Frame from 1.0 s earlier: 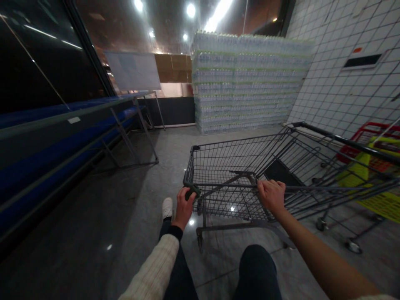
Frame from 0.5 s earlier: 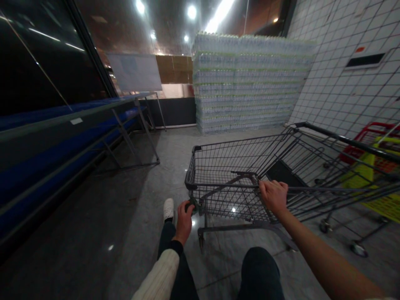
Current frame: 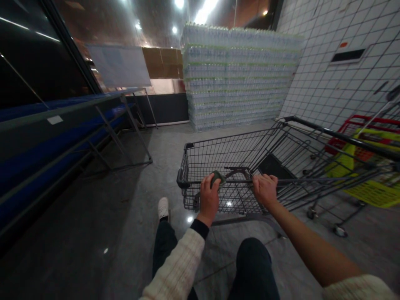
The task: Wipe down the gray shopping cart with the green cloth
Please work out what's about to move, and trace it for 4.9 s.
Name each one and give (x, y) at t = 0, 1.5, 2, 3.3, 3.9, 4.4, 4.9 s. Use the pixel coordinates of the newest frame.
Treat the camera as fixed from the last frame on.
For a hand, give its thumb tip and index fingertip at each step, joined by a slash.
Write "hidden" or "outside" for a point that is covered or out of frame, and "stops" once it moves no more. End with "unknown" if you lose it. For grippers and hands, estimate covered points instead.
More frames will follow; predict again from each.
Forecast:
green cloth: (216, 178) (247, 192) (190, 191) (217, 195) (232, 193) (241, 195) (230, 202)
left hand: (214, 189)/(221, 181) (247, 201)/(251, 199) (188, 198)/(195, 195) (214, 202)/(219, 200) (230, 199)/(235, 197) (239, 203)/(244, 200) (229, 211)/(232, 209)

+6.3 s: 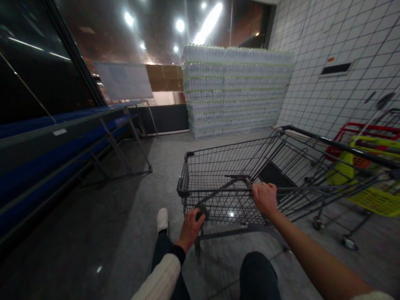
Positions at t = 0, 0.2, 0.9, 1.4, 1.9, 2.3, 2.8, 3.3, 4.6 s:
green cloth: (201, 212) (201, 217) (207, 220) (218, 219) (234, 213) (237, 214) (242, 211) (211, 218) (201, 221)
left hand: (198, 220)/(204, 216) (199, 222)/(205, 220) (205, 226)/(210, 223) (216, 227)/(221, 225) (233, 222)/(238, 220) (235, 221)/(239, 220) (238, 220)/(244, 220) (206, 227)/(211, 228) (199, 230)/(203, 230)

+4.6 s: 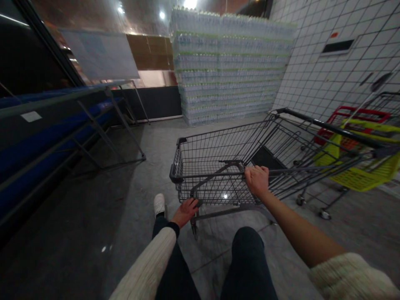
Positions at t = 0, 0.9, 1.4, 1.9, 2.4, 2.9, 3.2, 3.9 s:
green cloth: (194, 203) (204, 208) (203, 205) (210, 206) (220, 178) (176, 173) (216, 170) (204, 178)
left hand: (193, 212)/(197, 211) (202, 214)/(204, 214) (204, 211)/(207, 211) (210, 212)/(213, 212) (217, 189)/(223, 186) (170, 186)/(180, 177) (209, 181)/(218, 172) (196, 193)/(197, 181)
right hand: (246, 169)/(246, 177) (246, 168)/(246, 177) (245, 168)/(245, 176) (245, 168)/(245, 176) (246, 168)/(245, 176) (245, 168)/(245, 177) (245, 169)/(245, 176) (204, 173)/(208, 163)

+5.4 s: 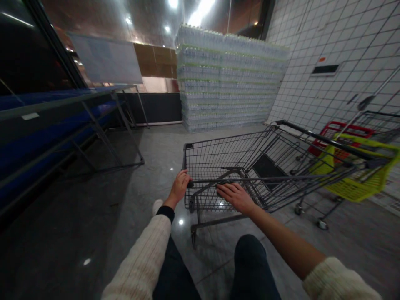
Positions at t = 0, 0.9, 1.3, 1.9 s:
green cloth: (223, 190) (231, 191) (197, 200) (239, 203)
right hand: (226, 197)/(217, 192) (234, 199)/(226, 193) (200, 205)/(194, 202) (240, 206)/(233, 203)

